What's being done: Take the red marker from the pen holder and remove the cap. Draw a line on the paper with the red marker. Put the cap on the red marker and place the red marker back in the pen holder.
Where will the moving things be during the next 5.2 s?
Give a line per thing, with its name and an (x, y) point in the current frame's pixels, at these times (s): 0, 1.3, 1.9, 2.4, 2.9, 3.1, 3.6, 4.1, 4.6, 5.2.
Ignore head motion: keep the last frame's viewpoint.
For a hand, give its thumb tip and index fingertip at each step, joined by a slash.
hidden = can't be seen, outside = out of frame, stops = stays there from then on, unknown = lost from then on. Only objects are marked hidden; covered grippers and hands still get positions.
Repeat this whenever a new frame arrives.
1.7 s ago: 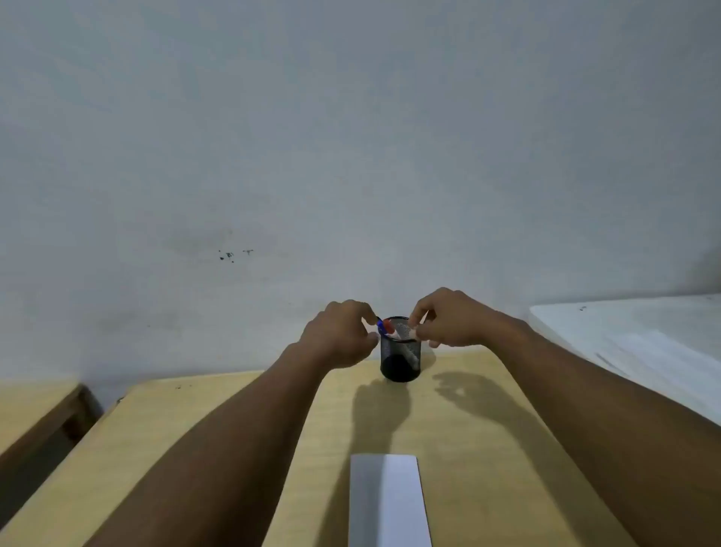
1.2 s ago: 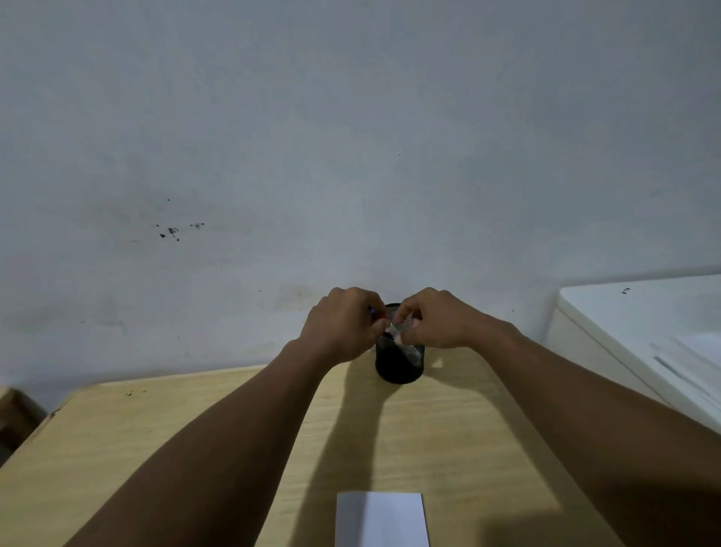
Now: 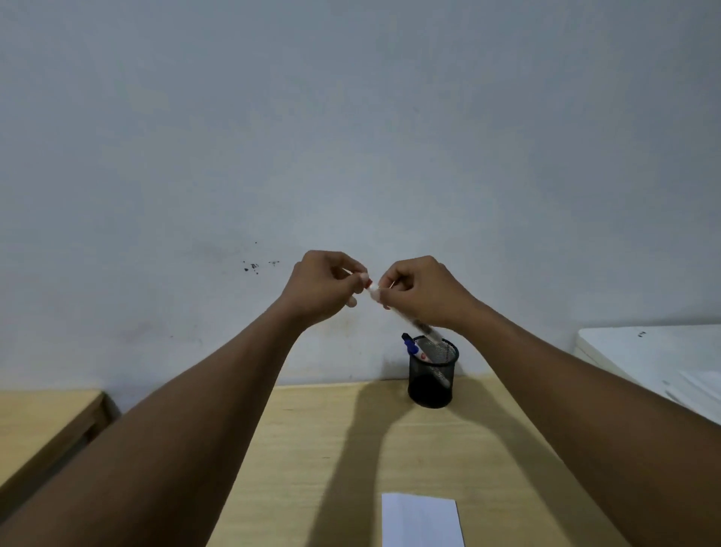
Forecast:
white marker with red tip: (406, 315) (430, 286) (420, 426) (429, 473) (427, 475) (454, 452) (436, 352) (437, 343) (416, 334) (430, 367)
red marker cap: (366, 283) (299, 388) (349, 479) (349, 491) (349, 492) (347, 493) (374, 369) (381, 356) (379, 341) (415, 341)
left hand: (362, 276)/(363, 278) (298, 386)/(295, 399) (352, 497)/(351, 490) outside/(363, 472) outside/(364, 474) (374, 521)/(360, 494) (374, 363)/(373, 370) (382, 352)/(384, 361) (377, 336)/(374, 347) (430, 343)/(419, 343)
right hand: (372, 290)/(380, 295) (401, 297)/(400, 304) (391, 446)/(390, 456) (394, 491)/(397, 497) (392, 494)/(397, 504) (417, 457)/(416, 467) (413, 355)/(404, 365) (412, 340)/(407, 353) (417, 344)/(427, 359) (457, 343)/(464, 334)

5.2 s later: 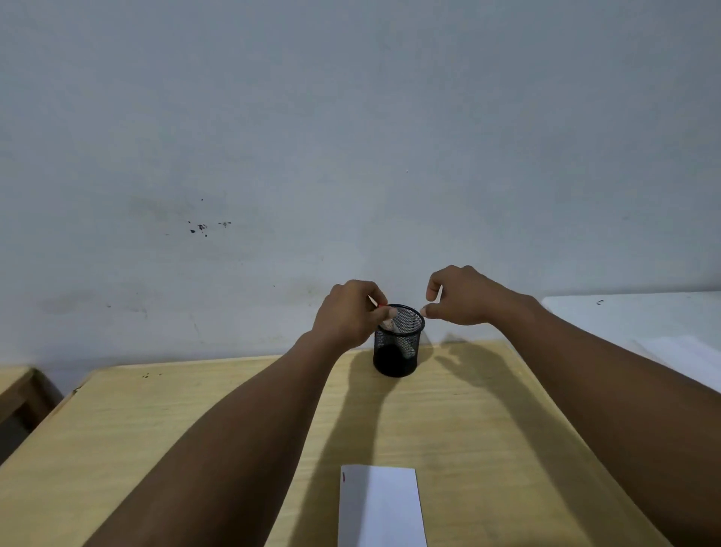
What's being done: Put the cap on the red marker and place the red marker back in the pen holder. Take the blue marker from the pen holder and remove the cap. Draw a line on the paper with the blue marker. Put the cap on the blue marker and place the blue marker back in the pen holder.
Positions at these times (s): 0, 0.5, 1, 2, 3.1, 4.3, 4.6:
white marker with blue tip: hidden hidden (360, 273) (410, 321) (397, 434) (398, 335) (396, 334)
blue marker cap: hidden hidden (328, 257) (252, 409) (319, 463) (322, 362) (334, 356)
left hand: (396, 309)/(385, 310) (376, 312)/(382, 312) (318, 247)/(322, 256) (248, 391)/(238, 421) (358, 516)/(328, 455) (322, 367)/(322, 364) (332, 363)/(334, 360)
right hand: (423, 309)/(431, 300) (418, 316)/(416, 316) (381, 290)/(384, 271) (387, 331)/(377, 341) (355, 459)/(367, 464) (374, 346)/(372, 346) (372, 345)/(372, 346)

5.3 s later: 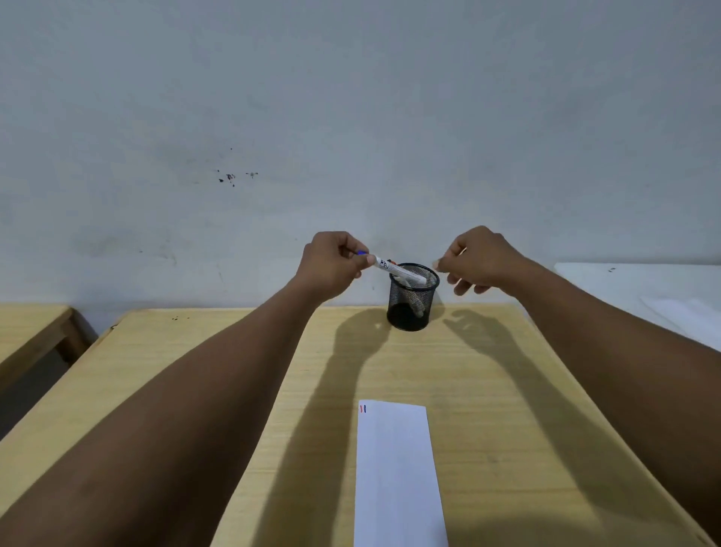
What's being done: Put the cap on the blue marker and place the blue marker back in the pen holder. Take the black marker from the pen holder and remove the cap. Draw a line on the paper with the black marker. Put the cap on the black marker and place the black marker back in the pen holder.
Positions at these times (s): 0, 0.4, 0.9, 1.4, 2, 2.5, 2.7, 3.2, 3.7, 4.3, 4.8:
white marker with blue tip: (398, 271) (414, 295) stops
white marker with black tip: hidden hidden hidden (361, 232) (383, 321) (411, 351) (413, 370) (408, 378) (423, 358) (423, 254) (421, 253)
blue marker cap: (363, 255) (407, 276) stops
black marker cap: hidden hidden (389, 261) (313, 233) (339, 348) (333, 390) (340, 400) (340, 402) (336, 383) (363, 278) (371, 257)
left hand: (371, 259)/(364, 261) (390, 263)/(399, 246) (385, 252)/(386, 252) (308, 232)/(314, 236) (337, 349)/(341, 357) (335, 400)/(340, 398) (345, 411)/(339, 408) (350, 415)/(338, 409) (350, 395)/(341, 394) (364, 275)/(366, 282) (372, 255)/(368, 266)
right hand: (436, 264)/(447, 271) (437, 271)/(441, 275) (439, 272)/(431, 277) (370, 240)/(378, 266) (352, 328)/(353, 340) (386, 374)/(383, 379) (387, 392)/(388, 398) (381, 398)/(383, 403) (392, 373)/(389, 382) (387, 257)/(384, 270) (381, 245)/(381, 261)

